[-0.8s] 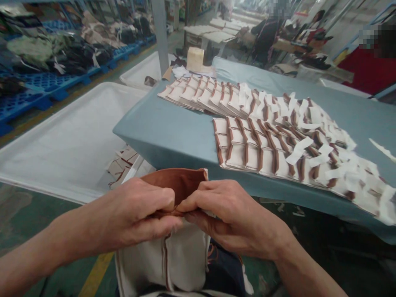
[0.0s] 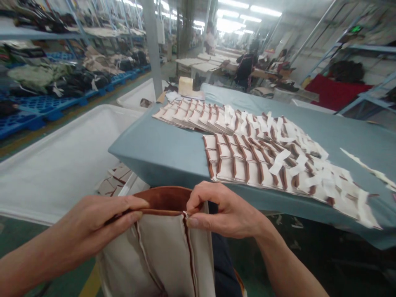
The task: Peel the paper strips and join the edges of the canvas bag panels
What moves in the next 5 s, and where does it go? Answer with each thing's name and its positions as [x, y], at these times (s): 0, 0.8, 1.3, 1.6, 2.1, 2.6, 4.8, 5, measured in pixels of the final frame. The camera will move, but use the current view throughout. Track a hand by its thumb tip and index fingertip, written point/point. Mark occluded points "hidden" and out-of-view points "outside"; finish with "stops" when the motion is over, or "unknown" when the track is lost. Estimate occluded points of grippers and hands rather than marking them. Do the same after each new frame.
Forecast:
cream canvas bag with brown lining: [160, 246] [180, 241] [181, 181] [176, 187] [199, 240] [189, 244] [187, 225] [194, 230]
right hand: [181, 223]/[194, 223] [183, 219]/[188, 218] [196, 225]/[188, 223] [184, 231]/[180, 217] [180, 237]/[195, 224] [189, 217]/[190, 227] [198, 211]/[209, 209] [191, 219]/[204, 219]

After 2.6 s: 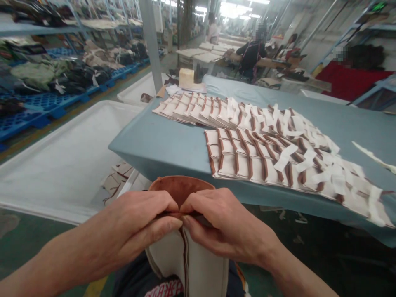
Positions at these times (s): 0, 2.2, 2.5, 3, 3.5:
cream canvas bag with brown lining: [186, 246] [185, 225] [191, 231] [182, 237] [175, 239]
left hand: [172, 211]/[168, 228] [150, 201]/[158, 208] [175, 216]/[179, 213] [182, 220]/[171, 225] [170, 215]/[166, 227]
right hand: [187, 217]/[187, 228] [196, 210]/[208, 208] [187, 221]/[202, 220] [172, 233]/[188, 216] [168, 222]/[181, 216]

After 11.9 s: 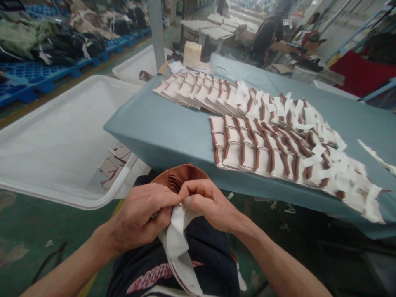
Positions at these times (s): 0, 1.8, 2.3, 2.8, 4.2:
cream canvas bag with brown lining: [179, 221] [175, 210] [119, 181] [101, 172] [101, 172]
white paper strip: [177, 231] [161, 252] hidden hidden hidden
second cream canvas bag with brown lining: [218, 141] [218, 141] [218, 141] [218, 141] [184, 164]
left hand: [165, 204]/[183, 208] [158, 205]/[138, 231] unknown
right hand: [188, 206]/[185, 210] [190, 204]/[192, 207] [203, 178]/[202, 186] [237, 163]/[227, 175] [203, 180]/[192, 177]

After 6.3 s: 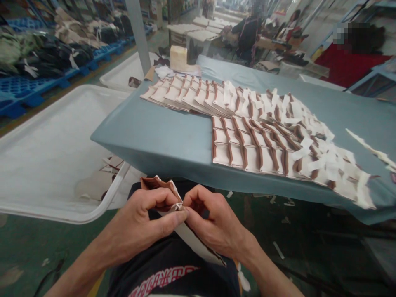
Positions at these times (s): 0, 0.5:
left hand: [180, 208]/[175, 223] [174, 200]/[178, 214]
right hand: [178, 209]/[184, 213] [181, 201]/[182, 207]

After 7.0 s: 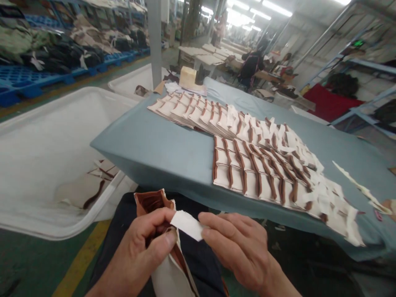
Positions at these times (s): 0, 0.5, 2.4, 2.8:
second cream canvas bag with brown lining: [164, 247] [168, 263] [177, 275] [175, 272]
second white paper strip: [188, 225] [192, 237] [197, 233] [196, 237]
left hand: [182, 229]/[182, 233] [181, 222]/[178, 232] [180, 218]/[174, 242] [176, 231]/[172, 213]
right hand: [216, 243]/[201, 237] [194, 228]/[190, 237] [185, 231]/[195, 231] [191, 222]/[195, 229]

